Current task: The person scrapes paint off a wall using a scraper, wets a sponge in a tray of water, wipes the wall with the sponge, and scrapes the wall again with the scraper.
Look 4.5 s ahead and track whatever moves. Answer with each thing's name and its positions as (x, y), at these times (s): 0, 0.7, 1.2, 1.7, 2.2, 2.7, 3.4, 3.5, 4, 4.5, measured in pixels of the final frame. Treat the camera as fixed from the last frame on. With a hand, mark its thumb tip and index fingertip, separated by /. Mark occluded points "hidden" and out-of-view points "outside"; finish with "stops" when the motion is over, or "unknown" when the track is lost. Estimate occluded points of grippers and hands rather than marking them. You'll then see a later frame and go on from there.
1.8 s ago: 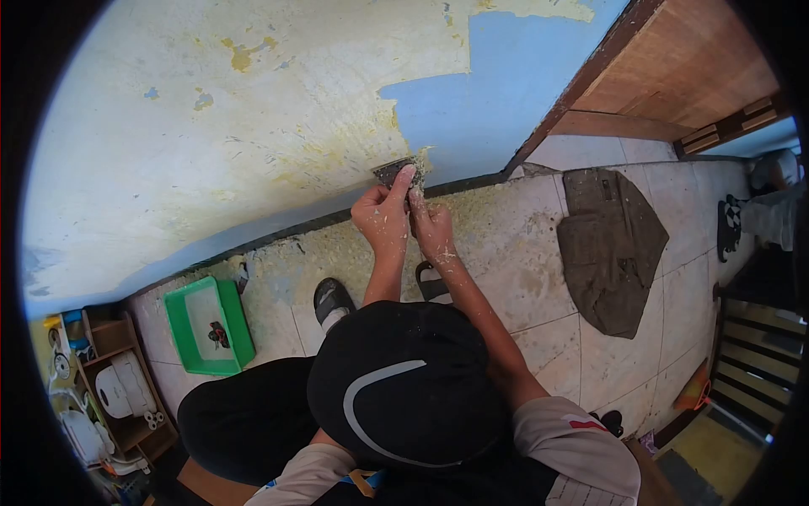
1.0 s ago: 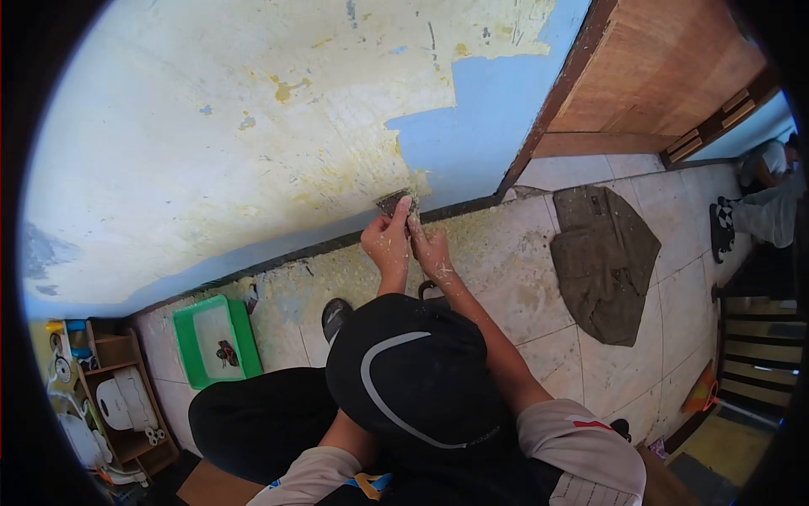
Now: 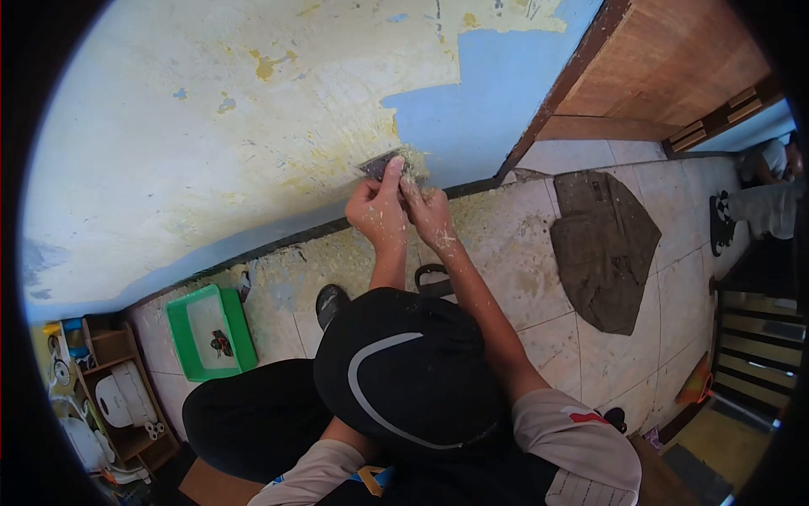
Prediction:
metal paint scraper: (393, 177) (400, 188) (399, 193) (398, 195) (397, 195) (396, 187) (393, 174) (396, 180) (393, 179) (391, 173)
left hand: (394, 160)/(394, 191) (402, 175)/(399, 207) (402, 181)/(399, 210) (400, 183)/(399, 212) (400, 179)/(396, 210) (397, 176)/(391, 207) (395, 158)/(392, 191) (396, 164)/(392, 198) (394, 160)/(387, 195) (390, 155)/(384, 191)
right hand: (406, 186)/(408, 215) (407, 194)/(409, 226) (409, 199)/(413, 231) (409, 203)/(415, 232) (406, 200)/(412, 233) (405, 196)/(410, 232) (407, 181)/(409, 214) (408, 187)/(411, 220) (405, 181)/(406, 216) (403, 177)/(404, 212)

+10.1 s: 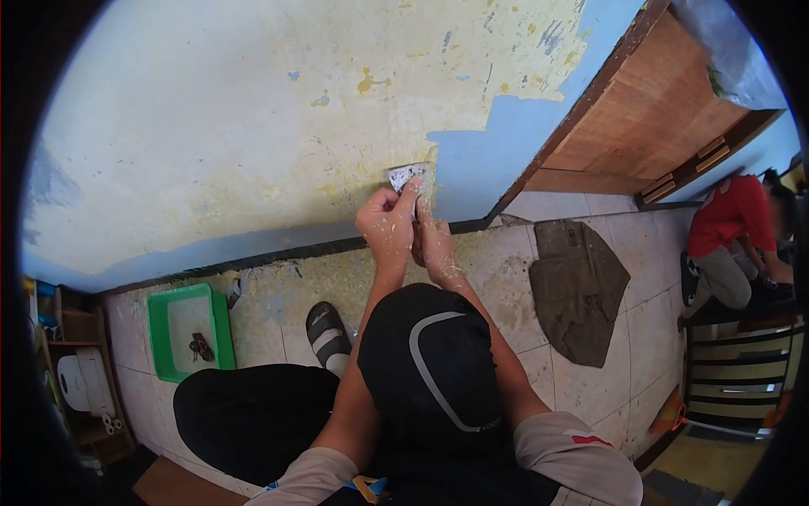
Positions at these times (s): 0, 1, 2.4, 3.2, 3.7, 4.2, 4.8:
left hand: (410, 180)/(406, 205) (415, 175)/(407, 202) (412, 165)/(407, 193) (411, 162)/(403, 193) (406, 165)/(397, 197) (416, 168)/(410, 197) (419, 167)/(407, 197)
right hand: (423, 197)/(421, 232) (422, 195)/(420, 232) (423, 185)/(416, 221) (418, 184)/(413, 223) (415, 190)/(413, 230) (421, 189)/(417, 226) (428, 184)/(416, 212)

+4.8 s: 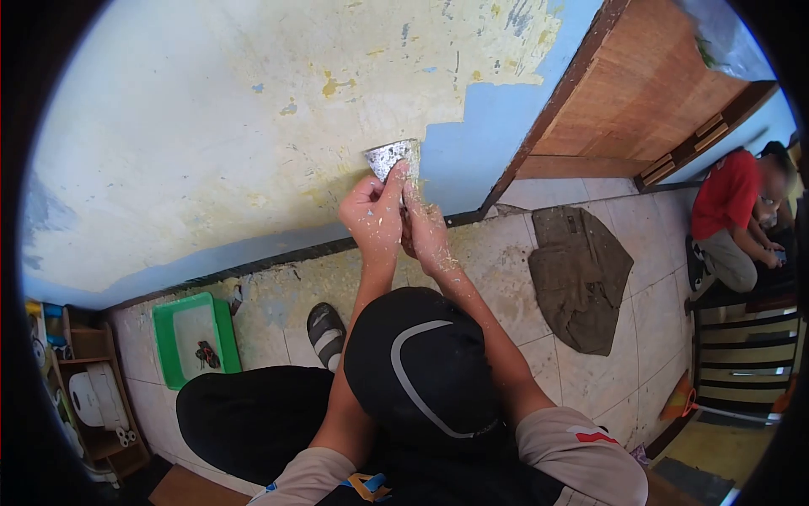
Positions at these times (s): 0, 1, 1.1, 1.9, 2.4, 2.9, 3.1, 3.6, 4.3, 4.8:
metal paint scraper: (398, 176) (395, 195) (392, 193) (390, 184) (391, 189) (389, 189) (395, 172) (405, 211) (410, 202) (399, 165)
left hand: (399, 164)/(389, 196) (395, 188)/(393, 214) (395, 185)/(392, 210) (392, 173)/(387, 204) (392, 177)/(384, 208) (391, 175)/(387, 206) (394, 159)/(388, 191) (407, 204)/(408, 221) (409, 193)/(410, 206) (402, 151)/(404, 176)
right hand: (410, 180)/(399, 210) (403, 205)/(395, 229) (404, 200)/(395, 227) (403, 188)/(389, 218) (398, 192)/(385, 219) (401, 193)/(389, 226) (403, 176)/(391, 210) (416, 216)/(406, 249) (414, 207)/(406, 235) (408, 175)/(407, 208)

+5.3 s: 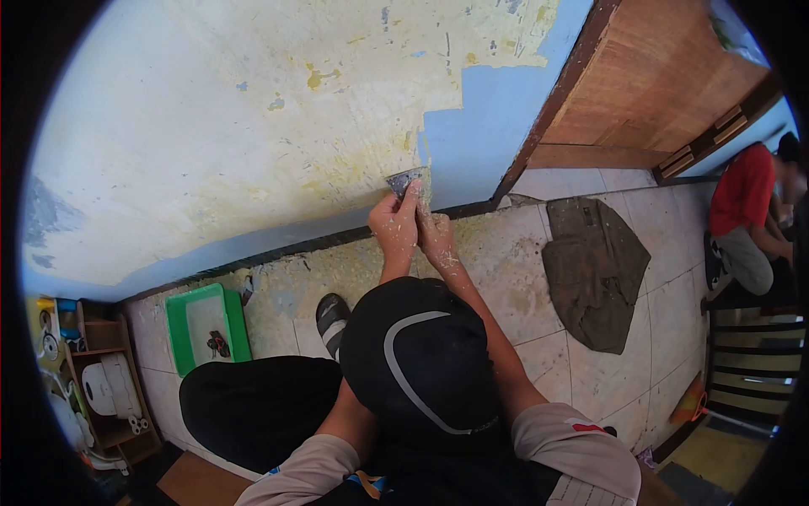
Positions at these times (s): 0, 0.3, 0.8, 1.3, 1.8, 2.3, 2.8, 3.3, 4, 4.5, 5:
metal paint scraper: (411, 194) (410, 200) (409, 174) (410, 194) (408, 187) (405, 179) (409, 192) (407, 185) (407, 186) (403, 171) (407, 192)
left hand: (415, 184)/(415, 196) (412, 188)/(415, 201) (411, 161)/(412, 181) (412, 184)/(413, 199) (409, 173)/(411, 191) (409, 165)/(411, 177) (410, 177)/(410, 189) (406, 170)/(405, 189) (408, 171)/(403, 185) (401, 156)/(398, 171) (407, 176)/(402, 197)
right hand: (419, 201)/(412, 225) (416, 207)/(412, 236) (418, 183)/(413, 211) (417, 203)/(413, 229) (417, 193)/(411, 219) (415, 187)/(407, 211) (419, 201)/(411, 229) (414, 194)/(408, 218) (416, 197)/(409, 218) (410, 181)/(405, 206) (415, 200)/(409, 230)

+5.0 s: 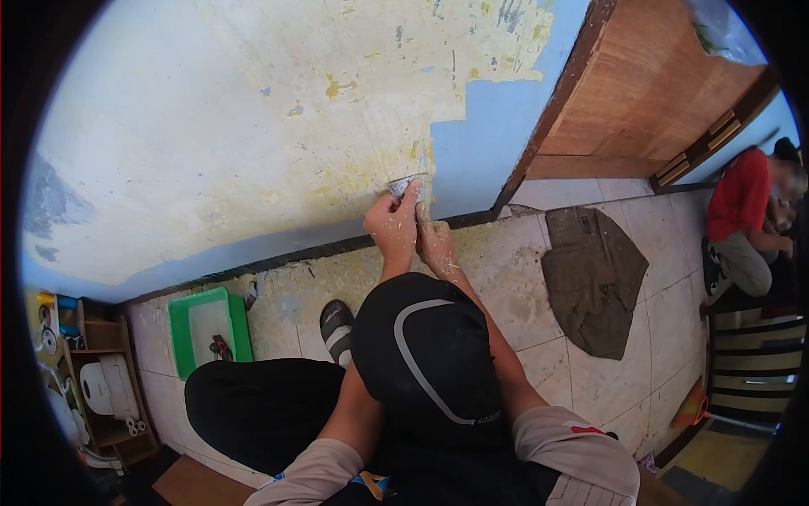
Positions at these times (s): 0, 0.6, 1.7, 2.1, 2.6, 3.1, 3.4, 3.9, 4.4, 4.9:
metal paint scraper: (412, 200) (408, 177) (403, 179) (409, 197) (440, 212) (385, 214) (384, 251) (413, 243) (463, 227) (483, 158)
left hand: (413, 183)/(407, 204) (410, 165)/(400, 193) (407, 166)/(400, 176) (413, 182)/(403, 186) (361, 259)/(346, 247) (310, 284)/(296, 268) (334, 302)/(327, 288) (367, 299)/(362, 279) (360, 298)/(354, 282) (381, 307)/(386, 287)
right hand: (419, 207)/(414, 236) (418, 187)/(410, 210) (411, 190)/(402, 210) (419, 203)/(413, 228) (466, 242)/(469, 249) (390, 217)/(431, 194) (393, 259)/(422, 228) (419, 254)/(447, 237) (470, 234)/(491, 216) (508, 177)/(510, 156)

